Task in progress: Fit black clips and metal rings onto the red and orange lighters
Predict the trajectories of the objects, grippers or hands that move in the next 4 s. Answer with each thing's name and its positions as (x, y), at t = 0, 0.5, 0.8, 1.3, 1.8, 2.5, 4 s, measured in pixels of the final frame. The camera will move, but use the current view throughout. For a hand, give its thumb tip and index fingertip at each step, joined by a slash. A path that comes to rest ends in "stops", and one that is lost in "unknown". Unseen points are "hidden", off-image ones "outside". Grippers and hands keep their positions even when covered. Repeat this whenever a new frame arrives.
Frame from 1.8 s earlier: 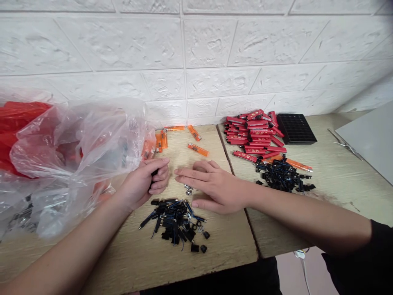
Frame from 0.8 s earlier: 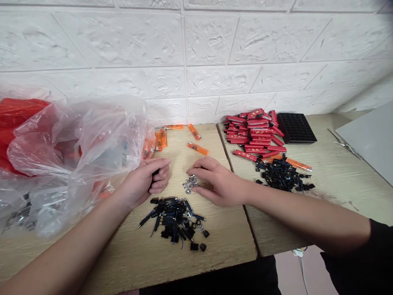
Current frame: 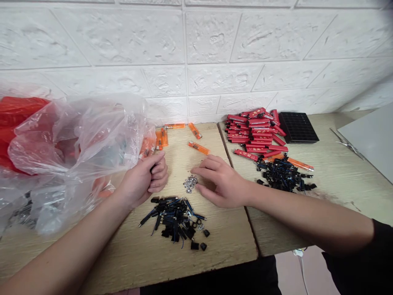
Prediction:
left hand: (167, 152)/(153, 172) (171, 154)/(154, 173) (172, 155)/(155, 174) (173, 156)/(156, 174) stops
right hand: (199, 187)/(191, 176) (199, 187)/(191, 181) (204, 187)/(192, 181) (202, 187)/(192, 179) (197, 190)/(187, 180) (193, 186)/(193, 185) (194, 183)/(194, 182)

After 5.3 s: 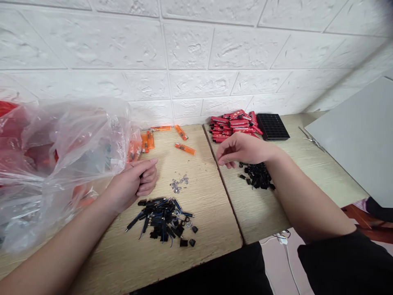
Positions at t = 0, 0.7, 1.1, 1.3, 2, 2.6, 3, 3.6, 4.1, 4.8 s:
pinch of metal rings: (219, 162) (236, 165) stops
right hand: (218, 165)/(221, 166) (239, 164)/(238, 168) (241, 159)/(238, 164) (222, 159)/(220, 158) (184, 185)/(182, 183) (185, 178)/(184, 183) (186, 177)/(186, 181) (190, 172)/(189, 176) (234, 164)/(241, 167) (239, 163)/(244, 165)

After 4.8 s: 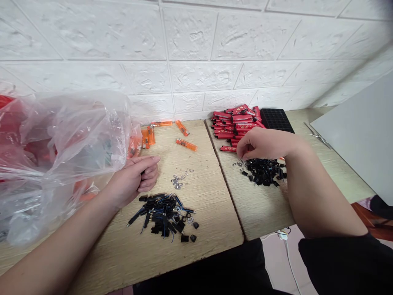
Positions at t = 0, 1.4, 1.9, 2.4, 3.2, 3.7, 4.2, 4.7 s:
pile of black clips: (163, 214) (163, 214) (163, 214) (163, 214) (163, 214) (163, 214) (177, 219) (168, 220)
handful of black clips: (143, 173) (144, 170) (169, 183) (200, 200) (207, 180) (227, 173) (244, 167) (259, 161)
left hand: (163, 158)/(145, 174) (162, 153)/(146, 170) (208, 205)/(198, 218) (206, 204)/(217, 202) (191, 201)/(203, 179) (210, 224)/(219, 219) (190, 227)/(195, 199) (166, 278)/(166, 196)
right hand: (242, 159)/(247, 162) (189, 167)/(187, 162) (186, 163)/(177, 202) (193, 158)/(187, 188) (192, 155)/(201, 174) (204, 137)/(229, 157) (251, 156)/(259, 162) (252, 161)/(250, 152)

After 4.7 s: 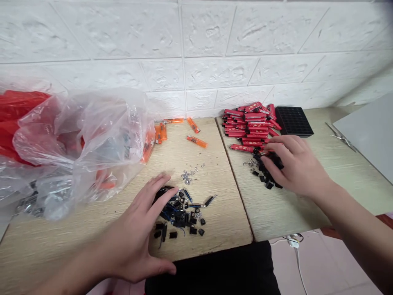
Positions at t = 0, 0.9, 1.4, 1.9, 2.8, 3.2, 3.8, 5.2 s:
pile of black clips: (177, 211) (189, 169) (192, 172) (198, 162) (186, 162) (187, 159) (187, 162) (194, 164)
left hand: (175, 264)/(176, 188) (195, 173)/(190, 145) (205, 237)/(190, 179) (209, 159)/(195, 130) (180, 132)/(186, 134) (185, 135)/(190, 137) (185, 134)/(191, 141) (191, 138)/(194, 145)
right hand: (264, 160)/(263, 150) (186, 194)/(186, 148) (207, 250)/(204, 171) (188, 191)/(188, 134) (178, 175)/(173, 152) (178, 168)/(172, 151) (181, 158)/(182, 158) (286, 122)/(284, 139)

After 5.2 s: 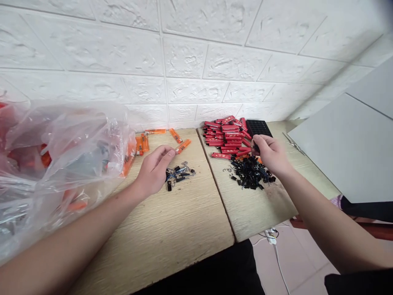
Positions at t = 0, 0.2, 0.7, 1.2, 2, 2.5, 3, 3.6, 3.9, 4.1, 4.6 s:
pile of black clips: (178, 175) (178, 175) (178, 175) (178, 175) (178, 175) (162, 178) (156, 177) (156, 177) (158, 176) (158, 173) (167, 176)
left hand: (175, 150)/(178, 156) (176, 151)/(178, 156) (177, 151)/(178, 157) (167, 147)/(176, 155) (160, 143)/(170, 152) (142, 143)/(146, 145) (146, 141)/(141, 144) (145, 141)/(139, 145) (145, 140)/(142, 148) (141, 134)/(141, 147) (143, 133)/(147, 150)
right hand: (253, 135)/(254, 149) (252, 152)/(250, 156) (245, 162)/(244, 161) (246, 159)/(245, 159) (210, 177)/(205, 164) (150, 203)/(145, 166) (140, 188)/(146, 177) (147, 180)/(152, 175) (149, 177)/(154, 175) (150, 173)/(156, 173) (155, 155)/(162, 160)

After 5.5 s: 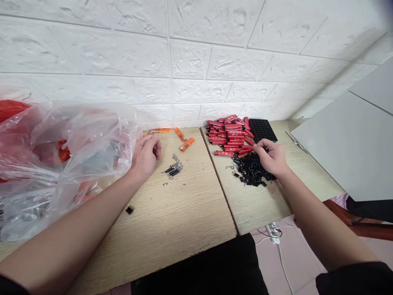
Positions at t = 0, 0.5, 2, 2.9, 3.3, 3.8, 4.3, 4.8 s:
pile of black clips: (173, 170) (173, 170) (174, 174) (174, 177) (174, 177) (188, 168) hidden hidden
left hand: (159, 135)/(160, 149) (158, 136)/(160, 149) (158, 135)/(164, 142) stops
right hand: (255, 147)/(259, 154) (251, 148)/(254, 153) (178, 176)/(175, 178) (178, 176)/(173, 182) (181, 175)/(174, 182) (192, 167)/(184, 175) (263, 155)/(256, 157) (190, 179)/(185, 177)

